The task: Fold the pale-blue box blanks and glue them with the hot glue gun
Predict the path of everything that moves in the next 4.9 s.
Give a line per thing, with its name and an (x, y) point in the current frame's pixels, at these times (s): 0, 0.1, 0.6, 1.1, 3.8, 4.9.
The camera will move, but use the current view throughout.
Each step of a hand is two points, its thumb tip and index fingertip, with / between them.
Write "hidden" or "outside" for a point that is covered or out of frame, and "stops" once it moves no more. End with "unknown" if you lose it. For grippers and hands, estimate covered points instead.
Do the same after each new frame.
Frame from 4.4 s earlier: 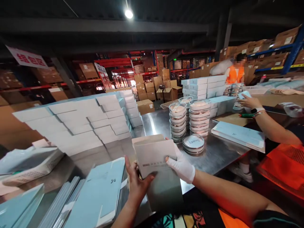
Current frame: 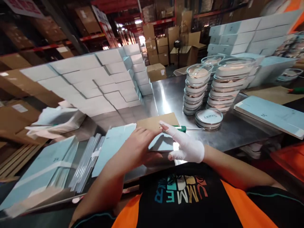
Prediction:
pale-blue cardboard box: (161, 147) (160, 144) (154, 123) (164, 140) (161, 142) (159, 145)
green hot glue gun: (180, 129) (180, 129) (180, 129) (180, 129) hidden (189, 128)
oval glass dish with lid: (209, 118) (209, 118) (182, 129) (161, 137) hidden hidden
left hand: (161, 156)/(162, 133) (152, 145)/(148, 122) (148, 145)/(135, 132) (164, 159)/(157, 147) (150, 141)/(149, 134) (157, 153)/(160, 148)
right hand: (168, 149)/(162, 122) (177, 130)/(176, 114) unknown

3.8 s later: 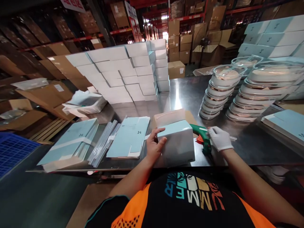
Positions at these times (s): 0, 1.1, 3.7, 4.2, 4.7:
pale-blue cardboard box: (176, 141) (173, 142) (169, 106) stops
pale-blue cardboard box: (129, 137) (129, 137) (134, 135) (172, 143) (191, 137)
left hand: (166, 137)/(164, 130) (172, 150)/(173, 146) (127, 133)/(117, 129) (157, 135)/(162, 130) (184, 143)/(159, 117)

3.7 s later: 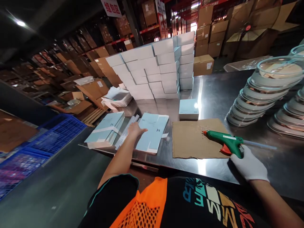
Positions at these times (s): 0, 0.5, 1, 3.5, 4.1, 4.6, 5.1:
pale-blue cardboard box: (152, 132) (195, 154) (227, 155) (205, 156) (223, 175) (214, 171) (209, 161)
green hot glue gun: (225, 141) (225, 141) hidden (236, 150) (249, 183) stops
left hand: (147, 129)/(139, 124) (175, 139)/(180, 134) (204, 152)/(178, 119) (191, 138)/(186, 128) (200, 148)/(196, 131) (209, 153)/(212, 147) (196, 145)/(200, 126)
right hand: (233, 151)/(232, 146) (219, 147)/(215, 127) (255, 161)/(227, 126) (237, 139)/(242, 151) (231, 160)/(229, 148) (232, 159)/(224, 148) (233, 123)/(235, 96)

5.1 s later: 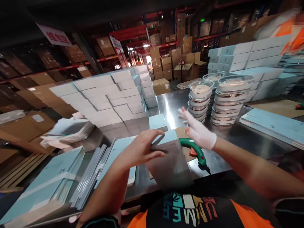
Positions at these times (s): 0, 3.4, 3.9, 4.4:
pale-blue cardboard box: (169, 161) (171, 151) (166, 152) (168, 154)
green hot glue gun: (194, 149) hidden (191, 146) (191, 143)
left hand: (163, 153)/(162, 135) (168, 154)/(159, 145) (157, 153)/(153, 144) (158, 155)/(151, 149)

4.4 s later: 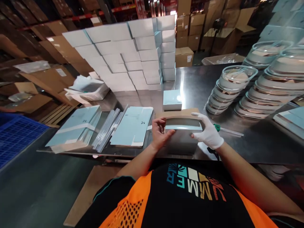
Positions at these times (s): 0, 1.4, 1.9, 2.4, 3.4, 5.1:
pale-blue cardboard box: (182, 133) (174, 87) (174, 91) stops
pale-blue cardboard box: (133, 126) (133, 126) (133, 126) (137, 124) (200, 137) (208, 125)
left hand: (174, 131)/(166, 123) (168, 89)/(164, 93) (158, 87)/(155, 92) (135, 120)/(125, 115) (185, 132)/(183, 117) (189, 143)/(181, 117)
right hand: (188, 132)/(192, 119) (223, 148)/(222, 143) (223, 147)/(222, 145) (221, 146)/(221, 145) (207, 124)/(214, 106) (227, 123)/(207, 112)

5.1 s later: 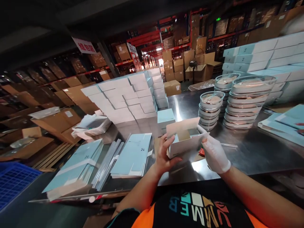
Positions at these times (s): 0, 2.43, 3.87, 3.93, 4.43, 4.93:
pale-blue cardboard box: (184, 141) (175, 151) (180, 150) (181, 149) (170, 129) (168, 126)
green hot glue gun: (203, 152) (204, 146) hidden hidden (203, 143) (203, 143)
oval glass dish with lid: (212, 99) (212, 99) (212, 99) (212, 99) (211, 100) (212, 85)
left hand: (182, 160)/(171, 137) (166, 140)/(164, 134) (180, 156)/(183, 143) (179, 156)/(182, 144) (156, 134)/(144, 116) (161, 146)/(149, 134)
right hand: (201, 136)/(190, 130) (204, 135)/(207, 141) (189, 150)/(188, 135) (189, 149)/(188, 139) (196, 110)/(199, 101) (217, 85)/(216, 88)

